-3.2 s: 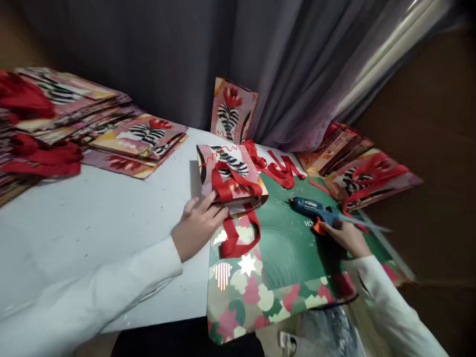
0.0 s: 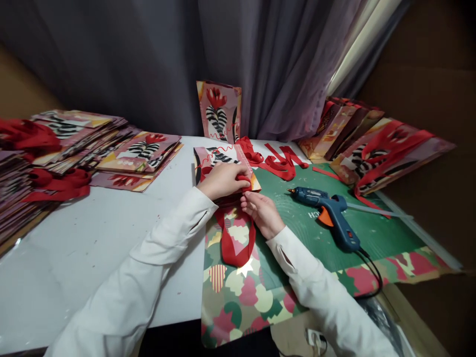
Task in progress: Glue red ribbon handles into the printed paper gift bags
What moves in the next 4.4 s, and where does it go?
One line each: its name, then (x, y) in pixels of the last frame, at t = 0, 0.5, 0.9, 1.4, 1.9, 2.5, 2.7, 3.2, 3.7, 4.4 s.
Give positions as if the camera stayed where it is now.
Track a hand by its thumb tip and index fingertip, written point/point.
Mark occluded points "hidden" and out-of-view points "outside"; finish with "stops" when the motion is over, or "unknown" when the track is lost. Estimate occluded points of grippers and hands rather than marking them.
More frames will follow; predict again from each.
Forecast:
right hand: (243, 193)/(244, 196) (251, 193)/(251, 196) (279, 202)/(277, 188) (252, 197)/(242, 191) (252, 200)/(241, 190) (250, 191)/(244, 189) (249, 192)/(242, 190) (279, 179)/(273, 183) (264, 187)/(263, 186) (253, 191)/(255, 192)

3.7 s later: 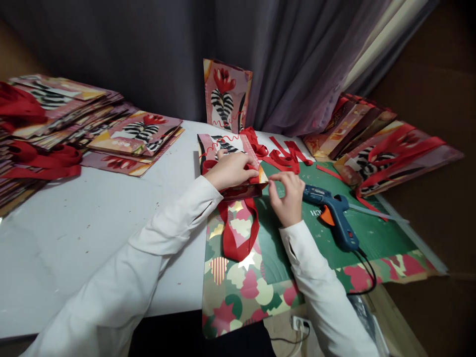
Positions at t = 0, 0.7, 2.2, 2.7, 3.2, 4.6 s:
pink printed gift bag with red ribbon handles: (230, 158) (230, 157) (229, 157) (229, 158) (231, 165) (216, 152)
left hand: (257, 172)/(254, 174) (257, 173)/(254, 177) (257, 172)/(253, 177) (258, 172)/(253, 175) (237, 184)/(236, 172) (204, 191)/(213, 185)
right hand: (271, 182)/(269, 180) (258, 185)/(261, 186) (258, 184)/(260, 185) (268, 180)/(265, 183) (297, 179)/(291, 177) (239, 201)/(224, 186)

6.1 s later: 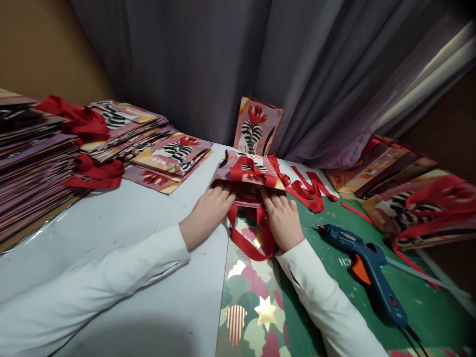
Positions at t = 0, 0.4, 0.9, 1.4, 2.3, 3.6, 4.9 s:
pink printed gift bag with red ribbon handles: (248, 177) (252, 179) (254, 183) (252, 185) (254, 186) (262, 183) (264, 187)
left hand: (224, 204)/(229, 202) (229, 193)/(228, 198) (245, 214)/(245, 207) unknown
right hand: (268, 208)/(262, 198) (277, 201)/(272, 199) (265, 211)/(257, 205) (267, 209)/(259, 200) (265, 211)/(259, 207) (285, 208)/(280, 203) (320, 196)/(285, 210)

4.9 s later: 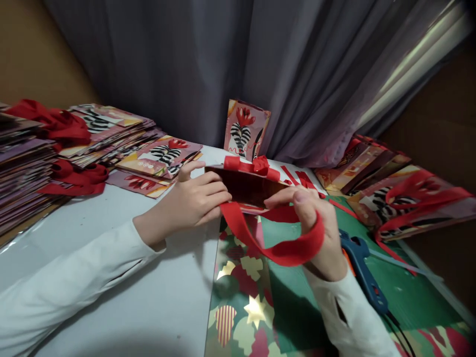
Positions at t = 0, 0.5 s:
pink printed gift bag with red ribbon handles: (247, 186) (258, 194)
left hand: (226, 203)/(229, 201) (236, 216)/(228, 212)
right hand: (295, 192)/(267, 208) (276, 161)/(289, 159)

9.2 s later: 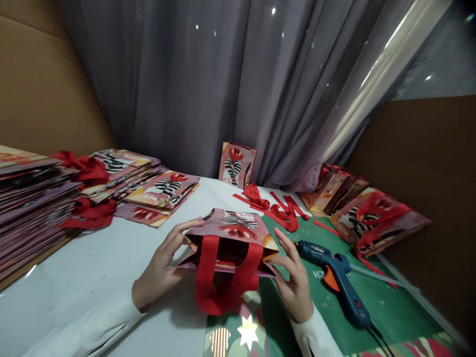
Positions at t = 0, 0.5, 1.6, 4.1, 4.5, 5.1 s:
pink printed gift bag with red ribbon handles: (231, 241) (221, 244) (233, 224) outside outside outside
left hand: (199, 257)/(195, 254) (193, 246)/(197, 237) (194, 261)/(213, 241) (157, 206)/(165, 206) (161, 218)/(163, 216) (150, 227)/(159, 213)
right hand: (272, 266)/(265, 265) (250, 264)/(245, 241) (255, 237)/(252, 236) outside (138, 185)/(142, 187) (206, 176)/(206, 165)

